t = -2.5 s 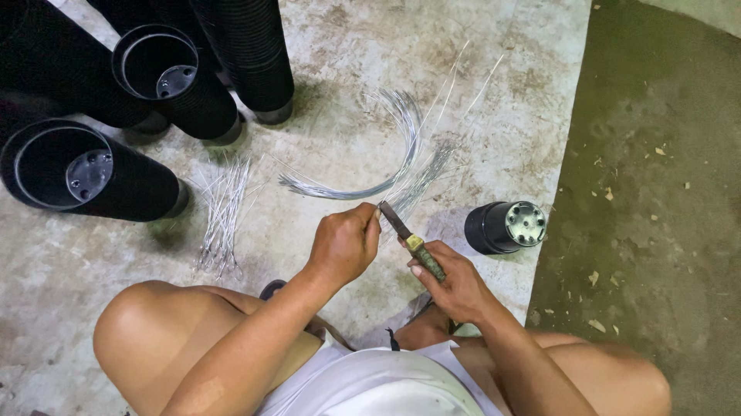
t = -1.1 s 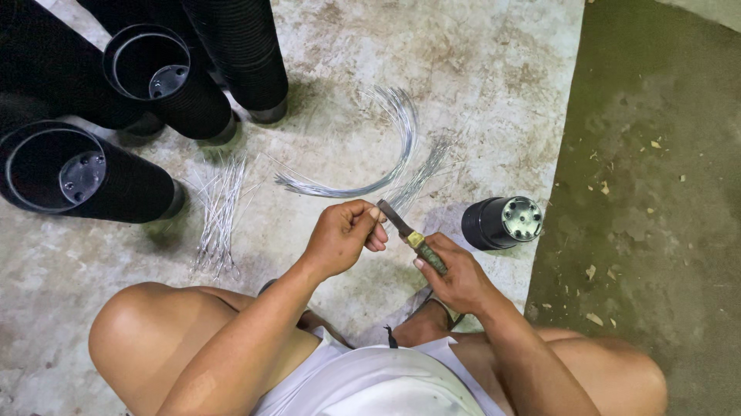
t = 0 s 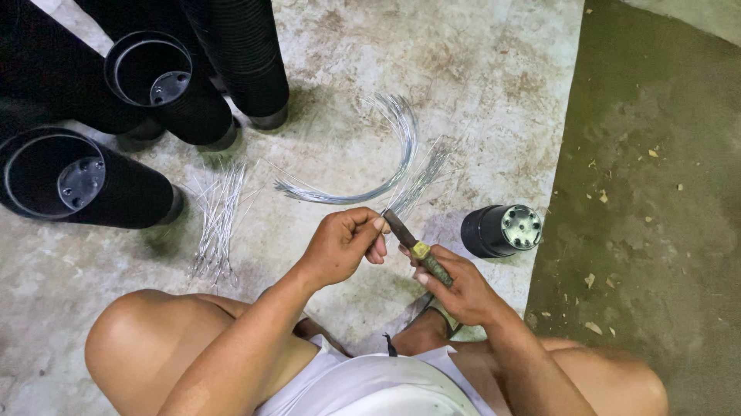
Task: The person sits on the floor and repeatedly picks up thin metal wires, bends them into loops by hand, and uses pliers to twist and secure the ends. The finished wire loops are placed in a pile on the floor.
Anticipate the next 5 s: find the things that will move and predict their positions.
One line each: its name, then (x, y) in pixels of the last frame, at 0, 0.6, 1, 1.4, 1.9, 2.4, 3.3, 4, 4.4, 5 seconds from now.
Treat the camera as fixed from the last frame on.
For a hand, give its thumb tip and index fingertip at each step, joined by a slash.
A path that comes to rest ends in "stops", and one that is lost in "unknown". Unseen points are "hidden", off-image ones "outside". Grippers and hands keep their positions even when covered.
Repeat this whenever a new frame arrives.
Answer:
pliers with yellow and red handles: (420, 251) (424, 255) (423, 255) (421, 254) (418, 249) (523, 200) (528, 233) stops
thin twisted wire hanger: (383, 218) (427, 178) (428, 175) (424, 178) (390, 211) (424, 125) (457, 199) (448, 247) (493, 239) (475, 230)
left hand: (381, 222)/(388, 233) (377, 222)/(387, 239) (377, 222)/(386, 240) (376, 221)/(385, 238) (379, 218)/(391, 229) (380, 221)/(382, 207) (404, 256)/(412, 260) (409, 267)/(413, 281) (411, 261)/(411, 275) (410, 262)/(405, 274)
right hand: (421, 277)/(408, 258) (422, 277)/(408, 257) (421, 278)/(408, 259) (420, 274)/(410, 262) (420, 274)/(406, 259) (510, 217)/(527, 217) (441, 250)/(431, 234) (422, 256)/(416, 256) (420, 254)/(412, 259) (436, 238)/(426, 254)

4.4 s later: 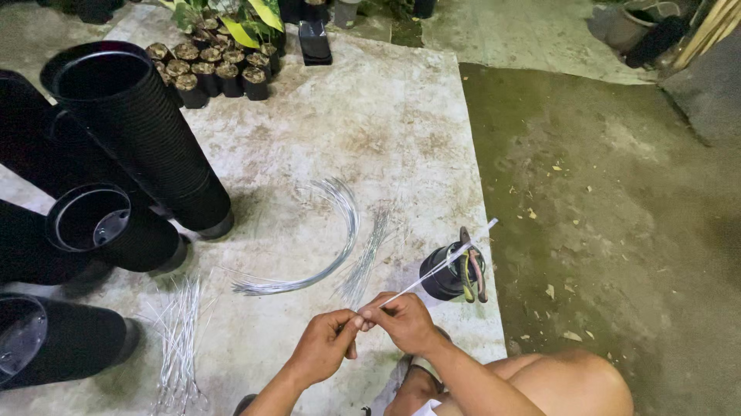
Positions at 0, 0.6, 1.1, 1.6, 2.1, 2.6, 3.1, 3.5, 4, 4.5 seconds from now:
thin twisted wire hanger: (423, 277) (408, 275) (353, 275) (344, 272) (323, 292) (218, 304) hidden hidden hidden hidden
left hand: (360, 321)/(365, 335) (360, 322)/(361, 336) (347, 311)/(359, 310) (349, 312)/(360, 313) (339, 331)/(342, 336) (211, 348)/(213, 350) (261, 324)/(261, 320) (332, 290)/(330, 285) (323, 275)/(324, 273) (323, 263)/(321, 263)
right hand: (366, 311)/(361, 319) (380, 293)/(377, 310) (366, 315)/(362, 319) (357, 326)/(356, 335) (351, 361)/(356, 358) (354, 364)/(354, 350) (353, 366)/(349, 350) (357, 367)/(353, 349) (360, 357)/(357, 340) (359, 355)/(358, 340)

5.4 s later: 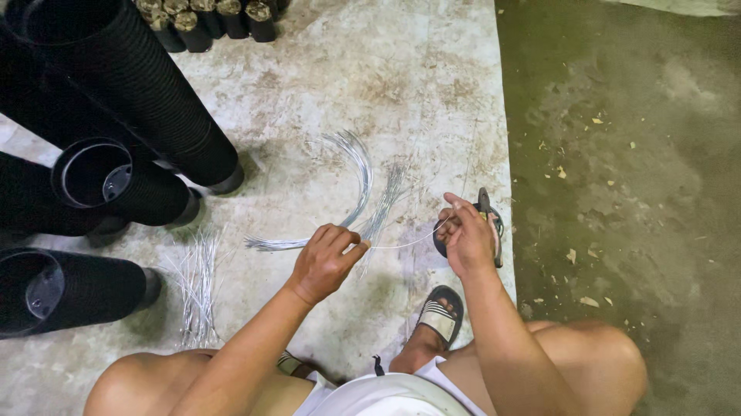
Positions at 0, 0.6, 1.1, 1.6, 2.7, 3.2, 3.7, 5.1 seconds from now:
long thin metal wire: (399, 245) (414, 242) (390, 288) (366, 335) (363, 239) (364, 238) (329, 266) (335, 257)
left hand: (356, 253)/(367, 243) (312, 230)/(310, 212) (250, 210)/(255, 197) (311, 218)/(322, 211) (358, 244)/(363, 237) (356, 242)/(362, 239) (316, 218)/(330, 216) (251, 225)/(266, 218)
right hand: (457, 208)/(447, 199) (454, 211)/(447, 200) (432, 224)/(427, 212) (384, 256)/(378, 248) (369, 246)/(367, 226) (376, 244)/(375, 221) (341, 284)/(341, 274) (414, 263)/(417, 258)

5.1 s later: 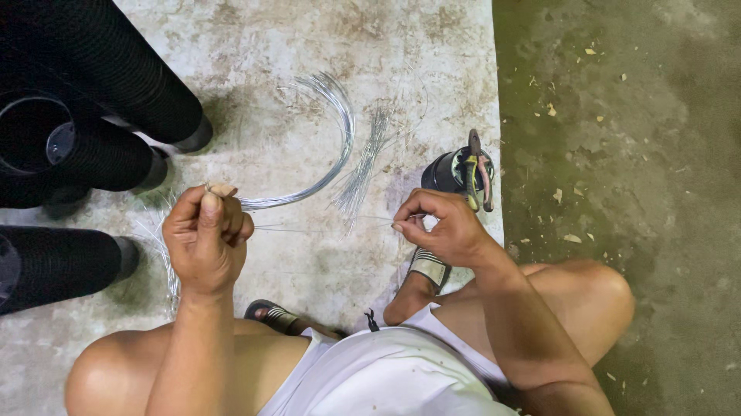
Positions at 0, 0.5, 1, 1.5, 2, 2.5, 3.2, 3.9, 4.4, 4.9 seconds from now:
long thin metal wire: (313, 229) (338, 206) (339, 218) (341, 219) (341, 220) (334, 202) (328, 212) (351, 219) (293, 222) (352, 222)
left hand: (209, 203)/(226, 192) (350, 227)/(343, 219) (361, 229)/(355, 214) (355, 223)/(357, 222) (355, 223)/(356, 224) (356, 235)/(353, 239) (357, 239)/(353, 244) (366, 243)/(364, 258) (361, 256)/(359, 251) (364, 248)/(364, 261)
right hand: (399, 227)/(402, 221) (377, 213)/(380, 214) (368, 223)/(370, 224) (370, 225)/(364, 226) (370, 223)/(369, 227) (366, 238)/(365, 239) (378, 238)/(369, 238) (380, 253)/(378, 247) (382, 245)/(381, 251) (376, 254)/(376, 248)

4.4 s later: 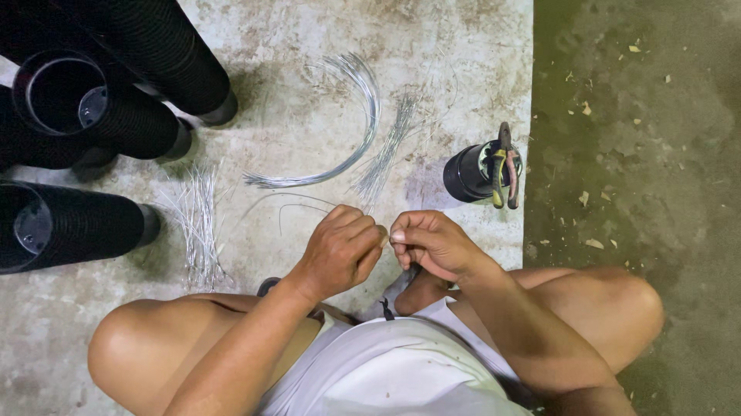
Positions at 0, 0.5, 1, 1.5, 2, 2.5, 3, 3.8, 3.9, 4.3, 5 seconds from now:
long thin metal wire: (313, 205) (372, 209) (380, 216) (413, 215) (471, 219) (318, 157) (298, 157) (319, 138) (342, 145) (419, 165) (428, 178)
short thin metal wire: hidden hidden hidden hidden hidden hidden hidden (340, 208) (361, 207) (419, 167) (428, 180)
left hand: (381, 244)/(379, 240) (383, 236)/(381, 249) (379, 226)/(385, 208) (384, 230)/(382, 229) (393, 255)/(395, 251) (320, 178)/(337, 179) (305, 178)/(322, 171) (318, 185)/(331, 172) (329, 195)/(341, 180) (355, 222)/(369, 220) (376, 224)/(384, 230)
right hand: (400, 235)/(399, 240) (395, 243)/(395, 237) (394, 221)/(396, 217) (442, 191)/(449, 204) (561, 151)/(561, 176) (394, 214)/(391, 209) (370, 232)/(366, 227) (341, 216)/(335, 212) (370, 171)/(367, 162) (471, 119)/(470, 110) (492, 131)/(487, 129)

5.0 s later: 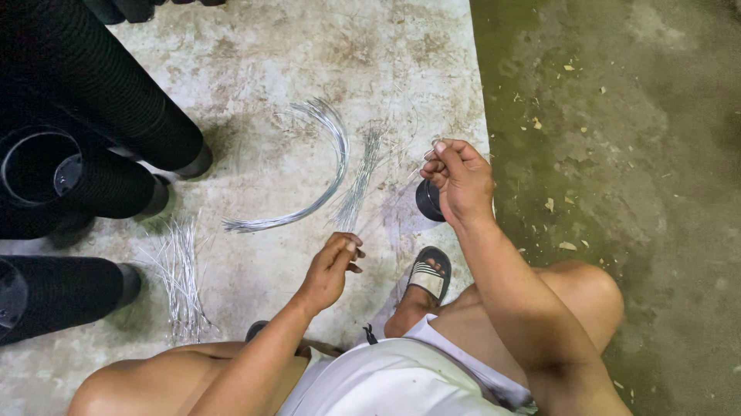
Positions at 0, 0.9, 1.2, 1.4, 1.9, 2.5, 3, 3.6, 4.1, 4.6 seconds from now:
long thin metal wire: (394, 196) (390, 208) (386, 209) (384, 210) (407, 187) (359, 221) (305, 241) (349, 230) (334, 235) (320, 254)
short thin metal wire: (394, 198) (390, 209) (386, 210) (384, 211) (407, 188) (359, 222) (305, 243) (349, 230) (334, 235) (320, 254)
left hand: (350, 246)/(360, 250) (358, 252)/(379, 249) (358, 250)/(379, 249) (358, 250)/(376, 252) (343, 255)/(356, 263) (351, 234)/(353, 231) (347, 230)/(350, 225) (355, 231)/(362, 233) (345, 224)/(352, 226) (353, 250)/(355, 245)
right hand: (443, 147)/(439, 146) (453, 136)/(451, 140) (450, 136)/(450, 139) (447, 137)/(445, 139) (440, 158)/(432, 157) (390, 196)/(386, 198) (369, 217)/(365, 219) (386, 207)/(378, 207) (363, 229)/(362, 225) (366, 245)/(365, 242)

